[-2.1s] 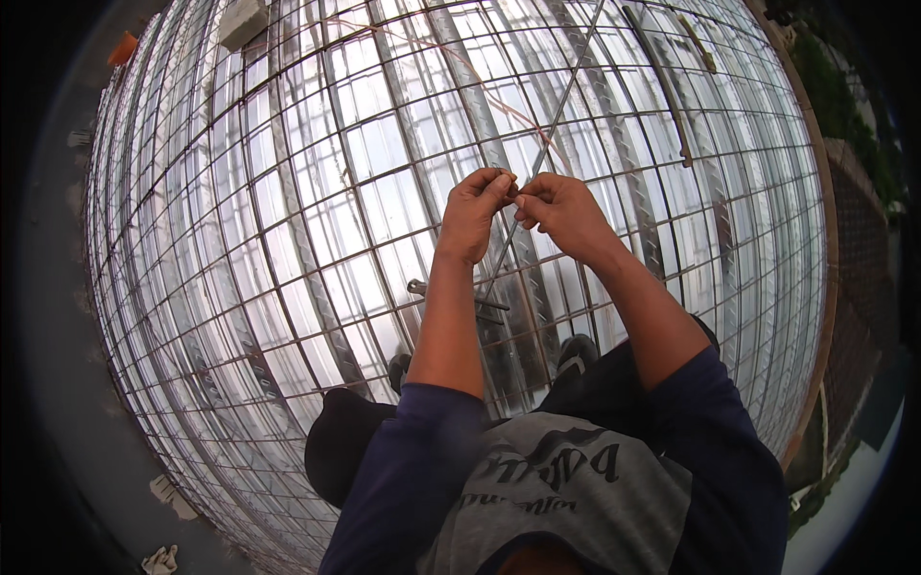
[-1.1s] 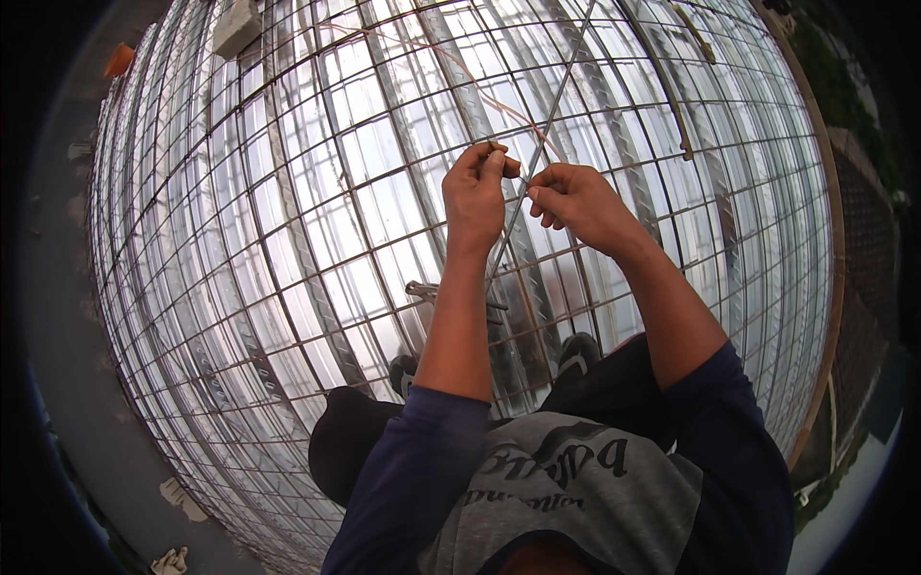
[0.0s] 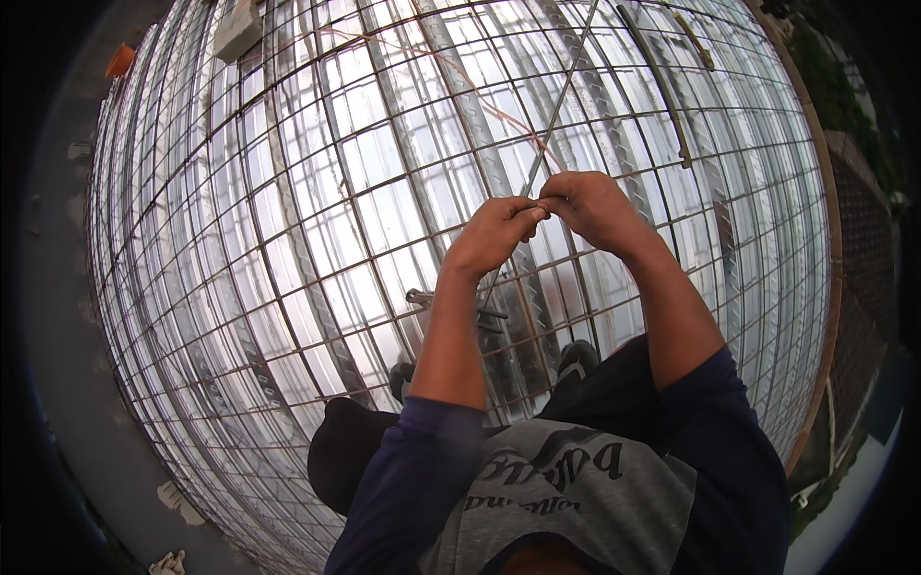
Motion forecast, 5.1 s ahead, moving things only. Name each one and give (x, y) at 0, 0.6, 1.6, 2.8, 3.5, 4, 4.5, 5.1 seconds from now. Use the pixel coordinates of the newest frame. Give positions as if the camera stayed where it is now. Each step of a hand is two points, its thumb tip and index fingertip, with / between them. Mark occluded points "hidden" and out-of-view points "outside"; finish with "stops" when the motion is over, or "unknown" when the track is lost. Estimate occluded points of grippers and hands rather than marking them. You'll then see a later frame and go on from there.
bundle of thin tie wires: hidden hidden (340, 443) (340, 443) (344, 440) (315, 457) (333, 428) (240, 424)
left hand: (541, 212)/(541, 220) (535, 211)/(538, 223) (270, 525)/(268, 518) (430, 465)/(411, 460) (374, 436)/(357, 426) (344, 446)/(337, 445) (358, 416)/(353, 425) (266, 412)/(254, 405)
right hand: (547, 205)/(548, 201) (544, 219)/(549, 211) (543, 208)/(543, 200) (526, 253)/(529, 244) (558, 255)/(563, 247) (536, 249)/(540, 239) (539, 252)/(543, 242) (502, 244)/(501, 225)

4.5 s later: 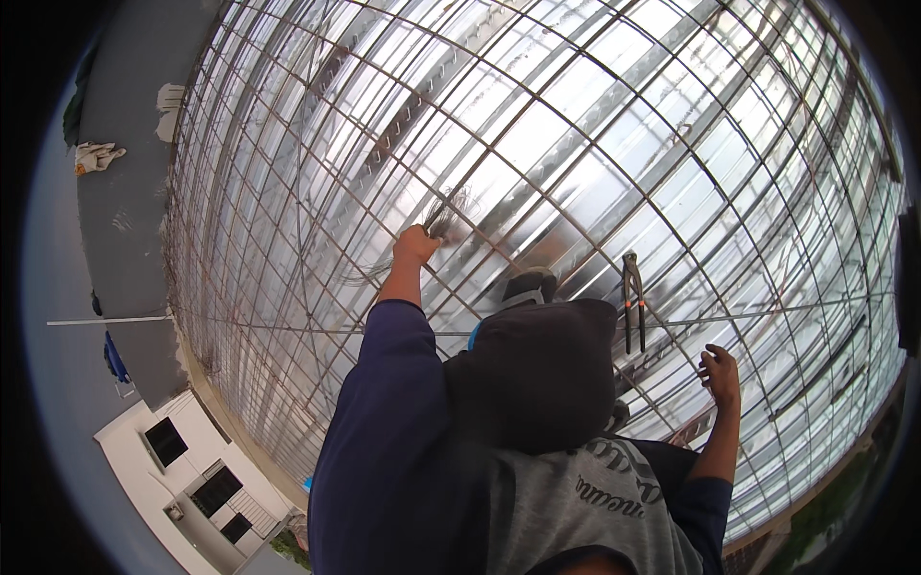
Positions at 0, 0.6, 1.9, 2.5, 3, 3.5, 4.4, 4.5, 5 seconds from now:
bundle of thin tie wires: (424, 234) (415, 158) (796, 309) (782, 325) (728, 215) (752, 239) (779, 320) (778, 317) (731, 243)
thin tie wire strand: hidden hidden hidden hidden hidden hidden (804, 381) (804, 383) (816, 423)
left hand: (441, 243)/(423, 239) (427, 167)/(420, 144) (764, 309)/(775, 278) (748, 321)/(764, 294) (687, 212)/(690, 188) (713, 239)/(715, 212) (741, 315)/(750, 286) (742, 311)/(750, 284) (694, 233)/(699, 215)
right hand: (704, 353)/(706, 347) (725, 341)/(731, 326) (826, 417)/(818, 399) (834, 427)/(824, 422) (821, 493)/(827, 475) (842, 421)/(847, 402) (809, 393)/(798, 381) (811, 390)/(799, 383) (835, 441)/(830, 438)

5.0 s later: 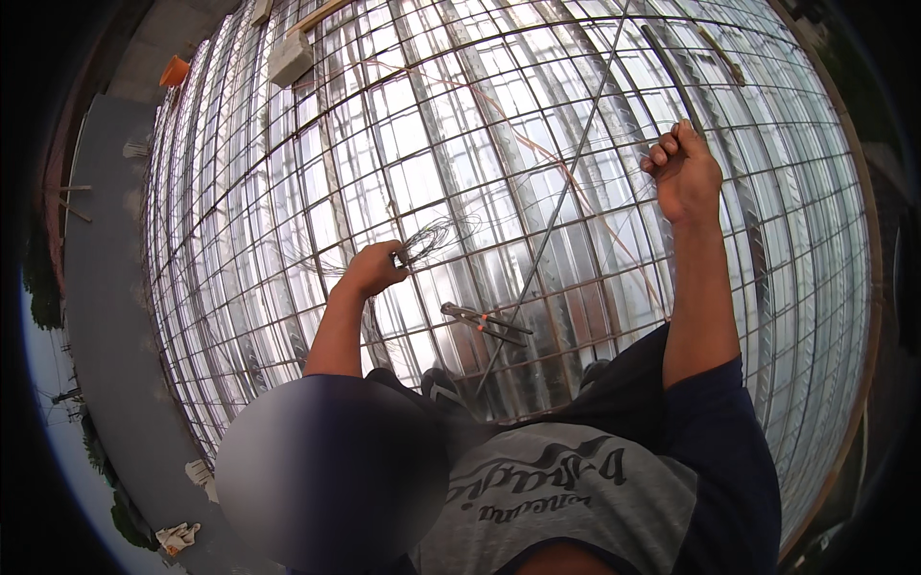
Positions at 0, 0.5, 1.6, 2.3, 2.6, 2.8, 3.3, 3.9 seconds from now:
bundle of thin tie wires: (399, 257) (351, 279) hidden hidden hidden hidden hidden hidden
thin tie wire strand: (648, 161) (607, 173) (492, 259) (464, 256) (450, 248) (451, 247) (419, 420) outside
left hand: (404, 274)/(398, 261) (354, 298)/(346, 295) (482, 251)/(511, 262) (410, 269)/(401, 274) (350, 266)/(349, 276) (350, 276)/(352, 284) (317, 455)/(324, 456) (184, 565)/(201, 553)
right hand: (690, 121)/(680, 132) (615, 161)/(620, 185) (502, 274)/(490, 257) (513, 266)/(521, 264) (550, 236)/(556, 237) (554, 236)/(552, 234) (550, 382)/(560, 373) unknown

